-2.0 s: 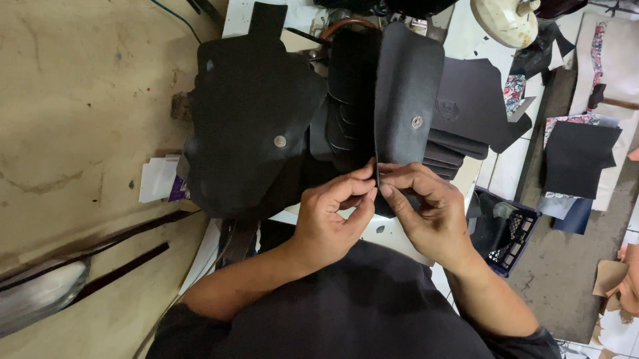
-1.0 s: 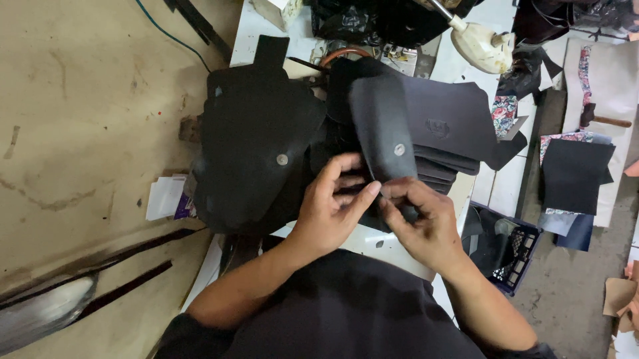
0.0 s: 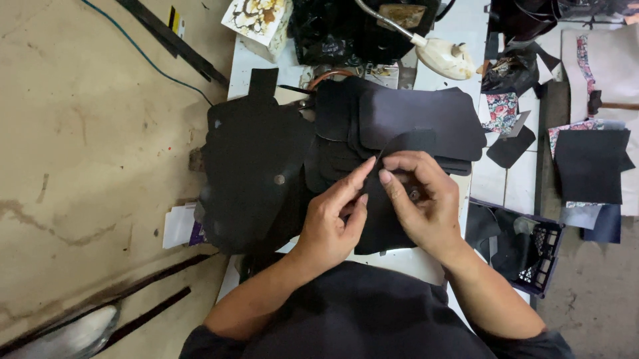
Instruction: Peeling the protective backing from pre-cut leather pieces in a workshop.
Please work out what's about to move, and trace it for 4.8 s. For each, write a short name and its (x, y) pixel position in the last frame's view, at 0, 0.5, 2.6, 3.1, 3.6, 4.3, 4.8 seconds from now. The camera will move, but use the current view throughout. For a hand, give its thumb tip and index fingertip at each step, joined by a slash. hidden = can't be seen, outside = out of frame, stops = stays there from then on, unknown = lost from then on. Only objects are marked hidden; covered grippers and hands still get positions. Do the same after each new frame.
black leather flap with metal snap: (397, 189) (392, 198) (426, 205) (425, 205) (413, 198) (397, 219) (387, 194)
left hand: (365, 200)/(371, 158) (370, 193)/(377, 179) unknown
right hand: (382, 175)/(383, 165) (381, 186)/(378, 182) (381, 201)/(375, 194) (377, 207)/(370, 200) (390, 212)/(390, 212) (375, 219)/(377, 216) (376, 200)/(376, 190)

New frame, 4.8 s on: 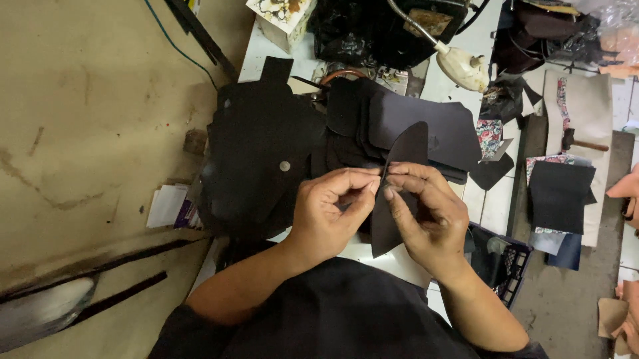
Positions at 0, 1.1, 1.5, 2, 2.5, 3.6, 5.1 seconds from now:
black leather flap with metal snap: (399, 184) (397, 185) (399, 182) (394, 184) (395, 188) (403, 191) (427, 196)
left hand: (373, 187)/(380, 181) (377, 189)/(381, 181) (377, 191)/(382, 184) (374, 189)/(376, 184) (368, 188)/(371, 186) (382, 196)/(382, 197) (357, 203)/(335, 219)
right hand: (387, 190)/(389, 181) (387, 186)/(385, 183) (387, 185)/(384, 183) (382, 184)/(380, 184) (385, 186)/(383, 187) (390, 197)/(390, 196) (473, 159)/(485, 179)

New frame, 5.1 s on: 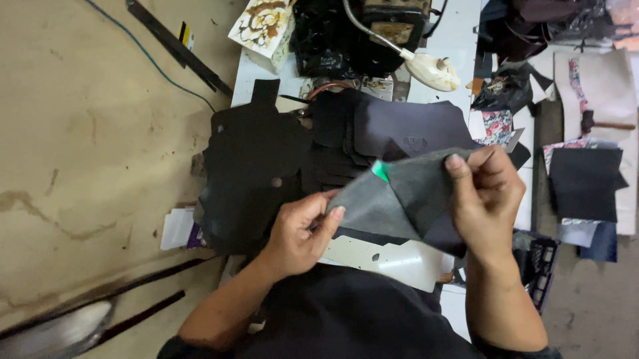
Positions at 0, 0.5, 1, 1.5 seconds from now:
black leather flap with metal snap: (409, 199) (363, 205) (354, 210) (354, 200)
left hand: (340, 212)/(321, 230) (325, 200)/(332, 143) (328, 172)/(338, 138) (325, 172)/(336, 138)
right hand: (453, 158)/(468, 177) (386, 190)/(385, 182) (384, 194)/(380, 185) (371, 207)/(361, 195)

